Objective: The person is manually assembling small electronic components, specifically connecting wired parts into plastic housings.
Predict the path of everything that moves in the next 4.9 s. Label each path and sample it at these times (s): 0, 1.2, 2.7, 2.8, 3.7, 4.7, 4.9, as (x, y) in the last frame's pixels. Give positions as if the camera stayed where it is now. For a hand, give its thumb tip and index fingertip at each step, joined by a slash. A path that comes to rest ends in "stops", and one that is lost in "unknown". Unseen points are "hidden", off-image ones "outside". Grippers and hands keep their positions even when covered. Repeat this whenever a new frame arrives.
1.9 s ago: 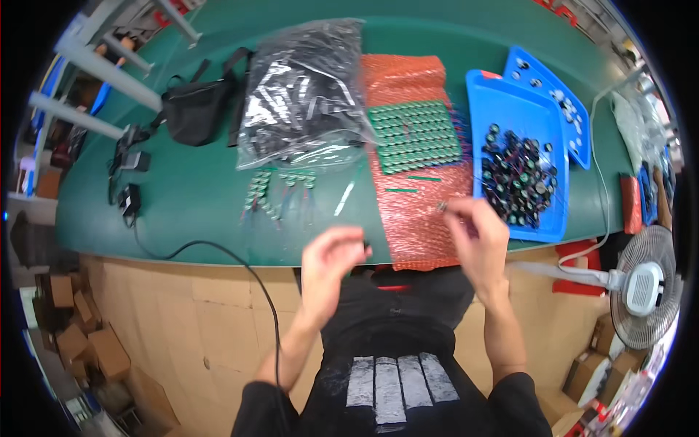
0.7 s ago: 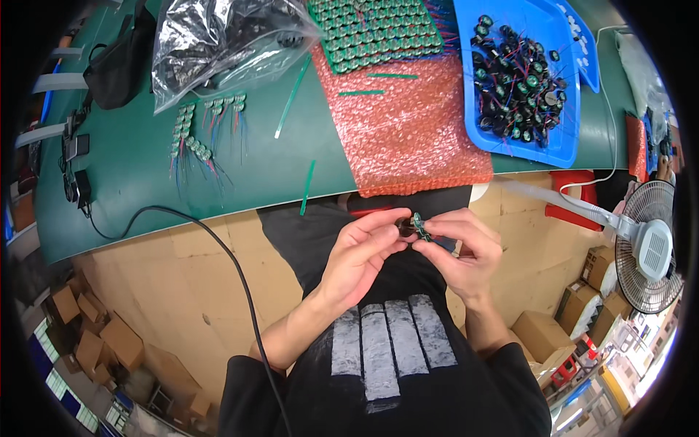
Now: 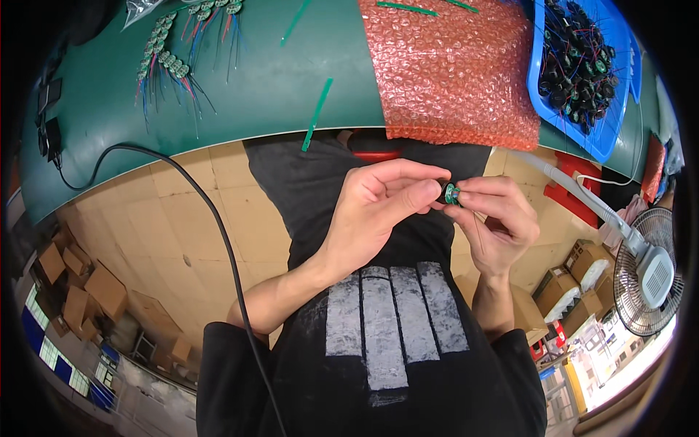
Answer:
round black plastic housing: (442, 192) (431, 210) (421, 189) (425, 189) (446, 198) hidden hidden
small round green circuit board with wires: (451, 193) (432, 208) (422, 189) (427, 189) hidden hidden hidden
small round green circuit board with wires: hidden (424, 1) (424, 1) (424, 1) (424, 1) (450, 14) (442, 83)
left hand: (430, 184)/(444, 171) (429, 211)/(444, 198) (416, 187)/(430, 182) (418, 185)/(433, 180) (447, 217)/(450, 160) outside outside
right hand: (445, 208)/(459, 194) (427, 220)/(437, 190) (420, 202)/(422, 176) (424, 199)/(426, 173) (446, 201)/(457, 187) (470, 28)/(467, 18) (460, 90)/(466, 81)

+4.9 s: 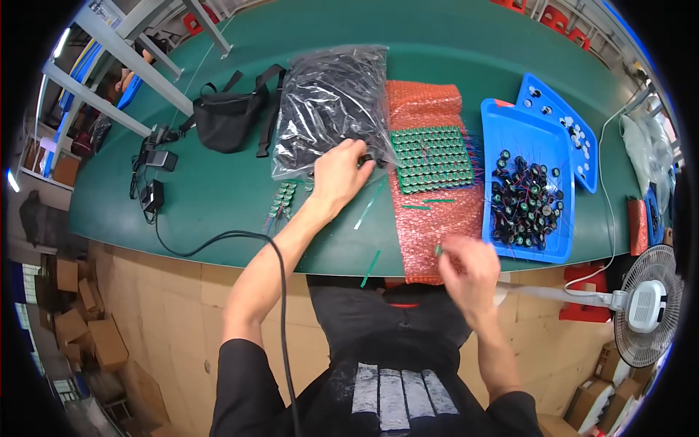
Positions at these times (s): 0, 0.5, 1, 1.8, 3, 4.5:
round black plastic housing: (363, 161) (420, 311) (438, 310) (435, 319) (421, 308) (431, 316)
small round green circuit board with wires: (439, 250) (429, 308) (448, 306) (442, 321) (421, 305) (432, 316)
left hand: (371, 164)/(361, 157) (416, 309)/(429, 300) (431, 312)/(438, 300) (430, 316)/(439, 310) (419, 309)/(423, 300) (429, 316)/(435, 310)
right hand: (448, 253)/(449, 248) (433, 316)/(438, 305) (446, 314)/(454, 302) (439, 327)/(445, 315) (449, 300)/(449, 275) (436, 321)/(431, 305)

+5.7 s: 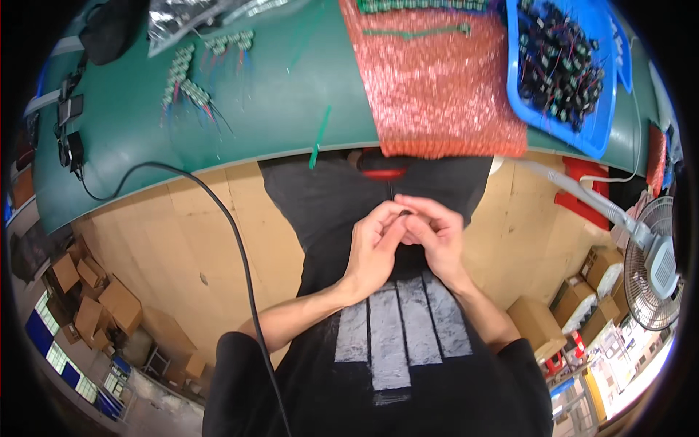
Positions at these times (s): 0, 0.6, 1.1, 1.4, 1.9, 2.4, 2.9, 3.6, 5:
round black plastic housing: (405, 214) (414, 205) (430, 197) (447, 207) (537, 136) hidden hidden hidden hidden
small round green circuit board with wires: (464, 28) (464, 28) (464, 28) (464, 28) (464, 28) (464, 28) hidden hidden (457, 182)
left hand: (405, 220)/(415, 213) (412, 204)/(426, 196) (421, 199)/(431, 183) (447, 218)/(442, 179) (433, 185)/(424, 146) outside (290, 4)/outside (297, 5)/outside (440, 189)/(439, 183)
right hand: (406, 222)/(400, 198) (418, 213)/(419, 191) (426, 208)/(434, 182) (439, 214)/(455, 194) (533, 148)/(549, 130) (453, 137)/(452, 117) (459, 45)/(455, 32) (435, 92)/(429, 66) (455, 191)/(459, 180)

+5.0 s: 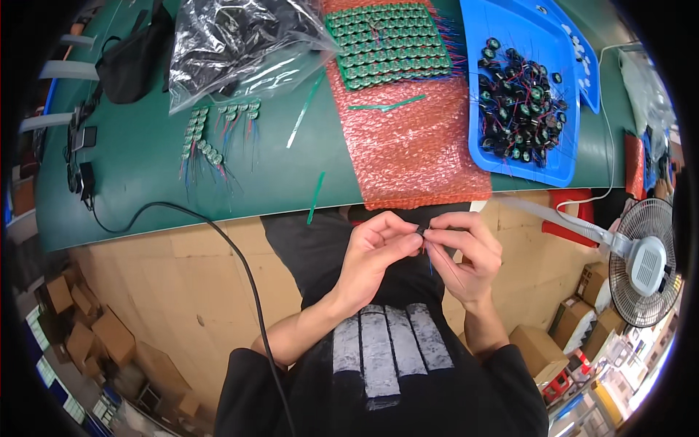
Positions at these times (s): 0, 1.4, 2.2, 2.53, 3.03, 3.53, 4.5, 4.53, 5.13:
round black plastic housing: (419, 233) (412, 245) (395, 279) (402, 281) (398, 272) (395, 263) (402, 267) (402, 267) (408, 255)
small round green circuit board with wires: (424, 233) (411, 244) (393, 276) (398, 279) hidden hidden hidden hidden hidden
left hand: (414, 238)/(413, 233) (402, 241)/(414, 229) (396, 282)/(404, 271) (402, 281)/(410, 273) (404, 278)/(411, 273) (394, 262)/(401, 260) (398, 266)/(407, 262) (397, 264)/(406, 261) (404, 255)/(412, 248)
right hand: (427, 238)/(428, 230) (419, 254)/(419, 241) (405, 283)/(399, 271) (400, 289)/(390, 267) (400, 291)/(394, 262) (397, 269)/(388, 250) (405, 275)/(396, 257) (404, 274)/(396, 255) (410, 264)/(402, 245)

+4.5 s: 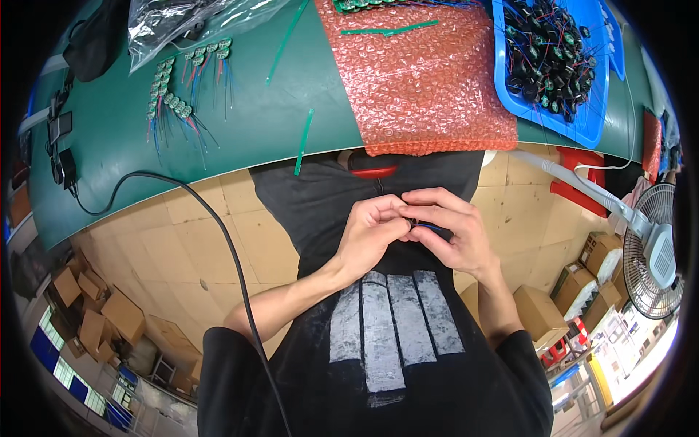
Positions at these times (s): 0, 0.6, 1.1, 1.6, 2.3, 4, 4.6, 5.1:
round black plastic housing: (412, 223) (419, 208) (420, 212) (413, 214) (413, 205) (447, 216) (453, 212) (460, 212)
left hand: (407, 219)/(417, 215) (414, 208)/(423, 200) (414, 207)/(424, 203) (407, 215)/(419, 205) (405, 201)/(414, 198) (449, 232)/(451, 187) (452, 224)/(439, 204) (449, 223)/(447, 203)
right hand: (415, 231)/(405, 209) (422, 219)/(413, 196) (421, 220)/(410, 196) (418, 221)/(405, 199) (415, 213)/(403, 189) (447, 216)/(457, 205) (450, 212)/(462, 201) (453, 215)/(468, 202)

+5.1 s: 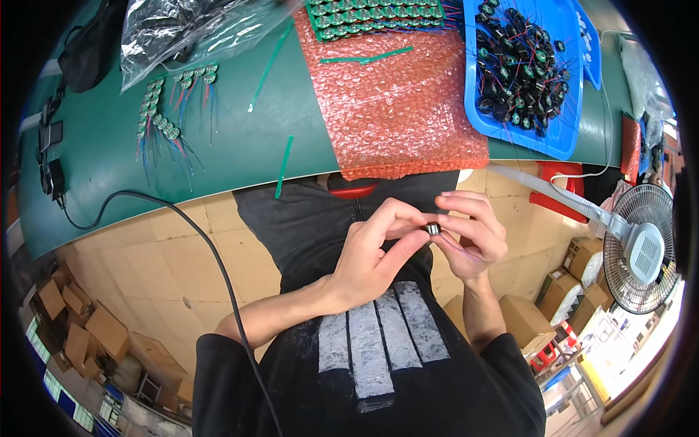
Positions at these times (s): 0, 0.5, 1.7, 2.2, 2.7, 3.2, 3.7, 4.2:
round black plastic housing: (433, 228) (409, 217) (430, 227) (400, 245) (393, 240) (411, 239) (419, 267) (422, 261)
left hand: (423, 239)/(420, 220) (404, 217)/(413, 208) (425, 240)/(422, 201) (396, 252)/(396, 245) (385, 238)/(389, 245) (410, 252)/(401, 235) (422, 284)/(415, 251) (424, 279)/(421, 241)
right hand: (426, 231)/(440, 218) (410, 224)/(416, 205) (429, 224)/(441, 218) (401, 248)/(394, 232) (397, 240)/(388, 232) (413, 259)/(412, 228) (419, 266)/(425, 253) (419, 259)/(430, 248)

